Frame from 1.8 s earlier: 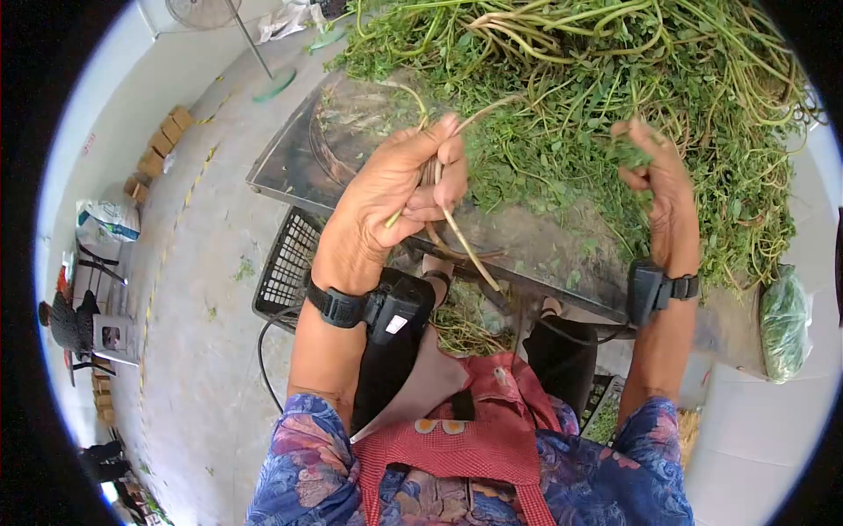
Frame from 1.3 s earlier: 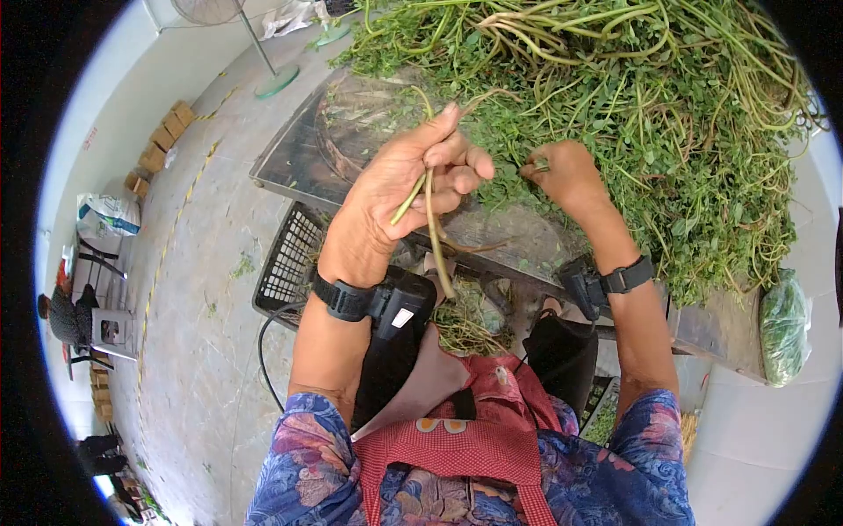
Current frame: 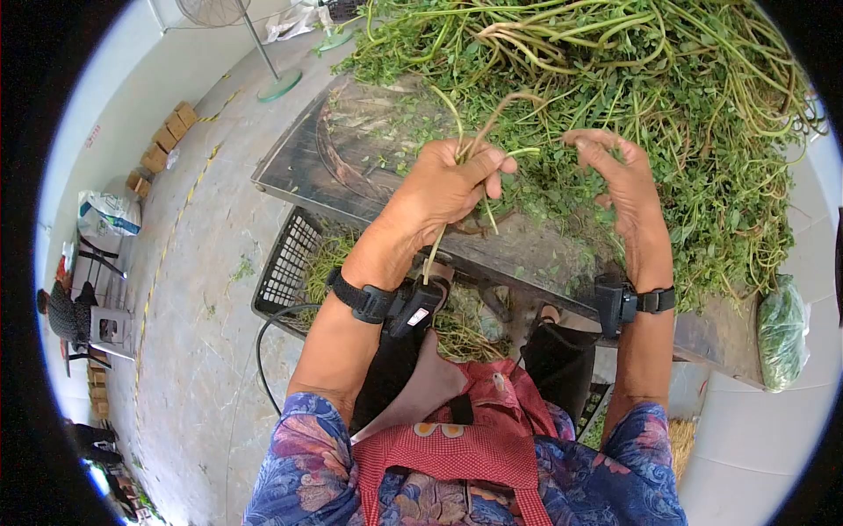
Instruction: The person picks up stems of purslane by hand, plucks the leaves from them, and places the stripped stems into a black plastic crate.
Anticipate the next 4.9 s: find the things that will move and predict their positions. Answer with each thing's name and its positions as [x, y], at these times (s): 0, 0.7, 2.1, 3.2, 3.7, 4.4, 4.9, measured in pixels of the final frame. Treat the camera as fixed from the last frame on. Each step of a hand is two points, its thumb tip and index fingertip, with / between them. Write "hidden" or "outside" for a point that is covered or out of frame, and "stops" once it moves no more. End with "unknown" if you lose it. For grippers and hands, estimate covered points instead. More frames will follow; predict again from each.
bunch of stripped purslane stems: [457, 178] [388, 164] hidden hidden hidden hidden hidden
short green purslane sprig: [514, 155] [417, 101] hidden hidden hidden hidden hidden
thin pinkish-brown purslane stem: hidden hidden hidden [521, 132] [486, 129] [516, 145] [520, 152]
left hand: [502, 154]/[508, 173] [404, 95]/[428, 103] [515, 136]/[503, 129] [523, 145]/[522, 152] [488, 128]/[491, 132] [514, 142]/[513, 143] [519, 143]/[520, 150]
right hand: [580, 139]/[573, 141] [577, 187]/[575, 179] [616, 181]/[613, 176] [557, 132]/[552, 118] [619, 126]/[597, 134] [535, 153]/[530, 156] [546, 150]/[543, 160]

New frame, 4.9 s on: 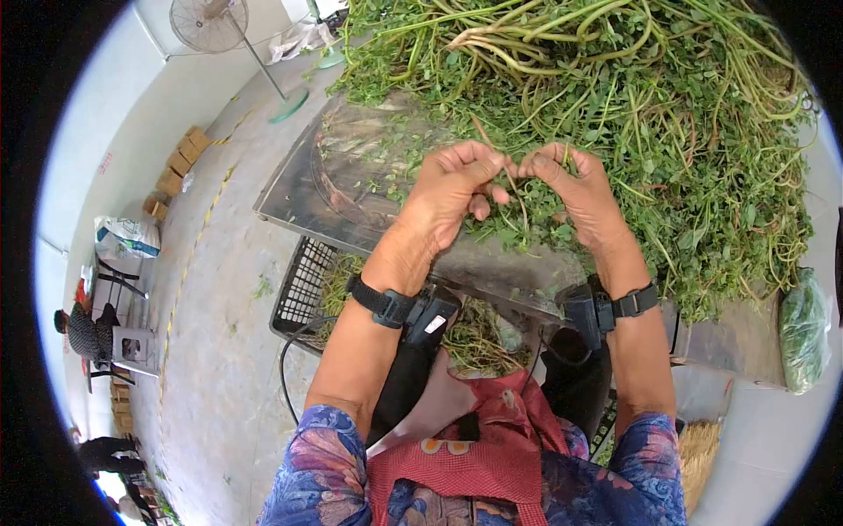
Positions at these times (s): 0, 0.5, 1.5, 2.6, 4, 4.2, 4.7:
thin pinkish-brown purslane stem: [504, 167] [516, 185] [512, 163] [476, 127] [437, 142] [477, 160] [433, 141]
left hand: [501, 158]/[504, 165] [522, 185]/[522, 190] [505, 158]/[521, 158] [480, 130]/[498, 131] [453, 139]/[465, 155] [493, 151]/[501, 178] [453, 136]/[466, 153]
right hand: [532, 163]/[531, 173] [534, 165]/[535, 165] [526, 165]/[526, 171] [529, 166]/[528, 177] [566, 182]/[586, 185] [565, 173]/[570, 178] [621, 180]/[621, 174]

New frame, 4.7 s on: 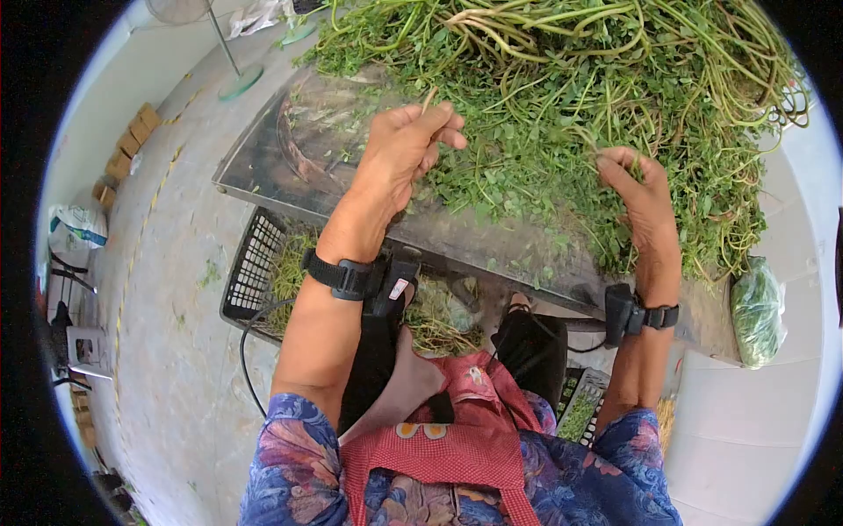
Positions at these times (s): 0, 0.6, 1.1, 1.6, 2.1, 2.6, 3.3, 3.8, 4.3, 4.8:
thin pinkish-brown purslane stem: [424, 110] [451, 129] [475, 146] [488, 160] [466, 137] [486, 140] [465, 126] [510, 163] [479, 146] [357, 95]
small leafy purslane sprig: hidden hidden [514, 164] [519, 169] [559, 200] [530, 229] [630, 233] hidden hidden hidden
long branching purslane stem: hidden hidden hidden hidden hidden hidden hidden [573, 188] [575, 161] [508, 96]
left hand: [446, 107]/[455, 125] [473, 163]/[450, 168] [512, 156]/[507, 158] [517, 177]/[512, 179] [493, 139]/[496, 150] [510, 149]/[520, 156] [490, 134]/[496, 143] [534, 172]/[533, 182] [495, 160]/[491, 169] [375, 97]/[380, 107]
right hand: [600, 162]/[598, 158] [597, 195]/[595, 191] [544, 178]/[542, 175] [527, 172]/[524, 170] [567, 184]/[557, 180] [536, 225]/[532, 219] [638, 240]/[646, 242] [550, 215]/[556, 206] [502, 208]/[504, 190] [593, 183]/[594, 178]

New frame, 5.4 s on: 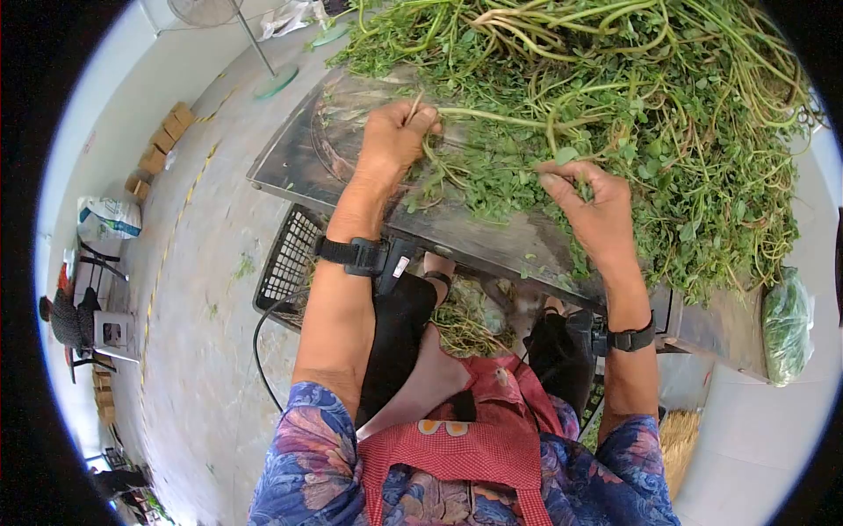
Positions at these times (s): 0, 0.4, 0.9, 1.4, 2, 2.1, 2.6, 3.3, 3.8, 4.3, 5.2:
thin pinkish-brown purslane stem: [412, 112] [431, 122] [442, 73] [538, 100] [460, 82] [439, 86] [463, 132] [488, 141] [482, 141] [475, 128] [464, 118]
long branching purslane stem: [494, 117] [501, 136] [558, 111] [589, 194] stops
thick curved green purslane stem: hidden hidden [587, 138] [587, 138] [491, 110] [464, 110] [482, 151] [497, 183] [498, 185] [508, 163] [496, 156]
handful of plucked purslane leaves: hidden hidden hidden hidden hidden hidden hidden hidden hidden [598, 134] [543, 181]
left hand: [434, 112]/[435, 120] [455, 134]/[460, 140] [446, 82]/[447, 74] [547, 111]/[540, 101] [493, 91]/[497, 104] [464, 95]/[476, 105] [491, 139]/[503, 151] [520, 152]/[523, 161] [520, 154]/[522, 163] [498, 139]/[510, 148] [489, 122]/[505, 137]
right hand: [546, 181]/[546, 170] [525, 175]/[525, 164] [666, 208]/[670, 193] [668, 197]/[663, 191] [640, 191]/[636, 191] [634, 178]/[630, 177] [569, 88]/[556, 97] [533, 121]/[538, 136] [525, 125]/[527, 124] [574, 112]/[562, 125] [549, 129]/[538, 138]

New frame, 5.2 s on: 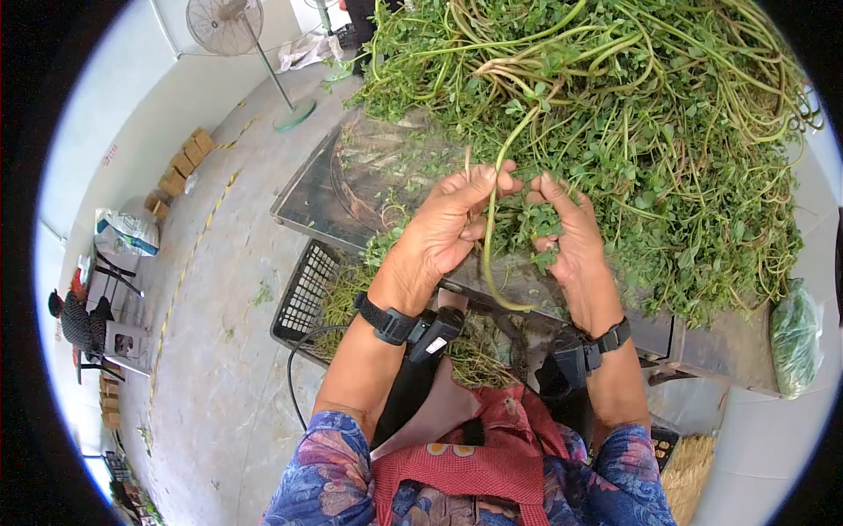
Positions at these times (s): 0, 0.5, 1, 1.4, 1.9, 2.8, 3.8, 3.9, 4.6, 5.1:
thin pinkish-brown purslane stem: [468, 167] [493, 187] [482, 184] [472, 179] [488, 185] [509, 202] [481, 185] [479, 184] [481, 183] [499, 190]
thick curved green purslane stem: [493, 204] [512, 222] [495, 239] [490, 235] [499, 243] [529, 240] [494, 239] [489, 238] [496, 242] [498, 250]
handful of plucked purslane leaves: [541, 221] [571, 190] [581, 171] [549, 215] [560, 202] [604, 189] [605, 205] [602, 203] [597, 221] [582, 201]
left hand: [490, 170]/[504, 183] [519, 194]/[530, 206] [519, 189]/[527, 204] [508, 187]/[516, 190] [523, 202]/[526, 205] [544, 221]/[547, 220] [515, 188]/[526, 199] [515, 186]/[524, 197] [521, 189]/[530, 197] [531, 199]/[534, 209]
right hand: [545, 173]/[537, 181] [559, 146]/[566, 147] [561, 163]/[565, 160] [556, 166]/[545, 170] [532, 186]/[532, 183] [582, 167]/[581, 161] [609, 160]/[618, 166] [598, 162]/[600, 155] [590, 168]/[575, 178] [550, 207]/[556, 197]

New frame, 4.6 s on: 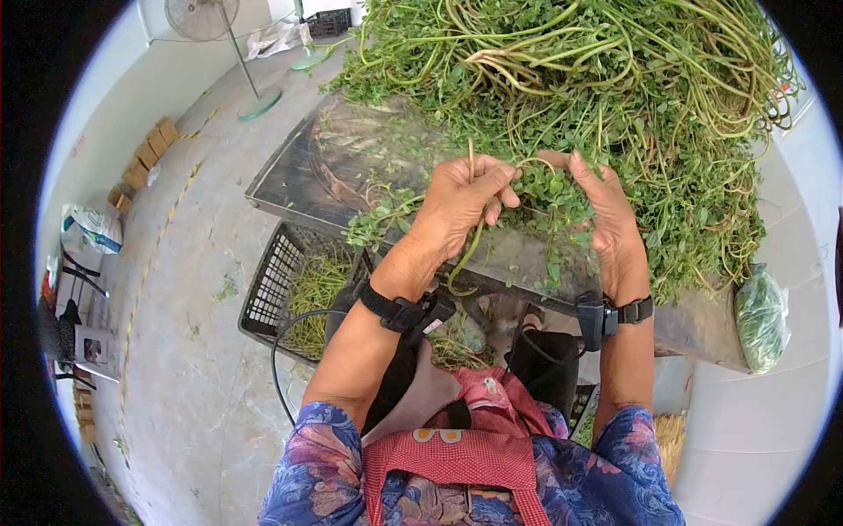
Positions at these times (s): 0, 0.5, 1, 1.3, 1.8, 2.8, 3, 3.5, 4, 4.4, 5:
thin pinkish-brown purslane stem: [472, 162] [487, 169] [462, 160] [420, 150] [429, 154] [406, 147] [404, 146] [395, 146] [388, 140] [366, 134] hidden
long branching purslane stem: [487, 194] [487, 194] [487, 194] [487, 194] [487, 194] [487, 194] [487, 195] [468, 92] [417, 125] [453, 139] [417, 150]
thick curved green purslane stem: [483, 218] [483, 227] [467, 237] [437, 216] [448, 223] [430, 210] [428, 211] [420, 210] [428, 202] [409, 197] [365, 185]
handful of plucked purslane leaves: [577, 200] [561, 183] [636, 149] [672, 239] [667, 426] hidden hidden hidden hidden hidden hidden
left hand: [510, 168]/[517, 176] [517, 179]/[519, 188] [511, 175]/[513, 194] [458, 147]/[473, 159] [463, 149]/[479, 162] [435, 138]/[449, 158] [434, 136]/[447, 158] [432, 138]/[445, 157] [427, 124]/[441, 126] [395, 121]/[416, 127] [331, 125]/[346, 126]
right hand: [573, 152]/[555, 162] [532, 188]/[537, 179] [623, 145]/[625, 140] [688, 201]/[681, 207] [679, 413]/[672, 417] [538, 206]/[529, 191] [527, 194]/[520, 181] [512, 128]/[515, 114] [471, 160]/[466, 138] [545, 203]/[544, 191] [587, 209]/[593, 193]

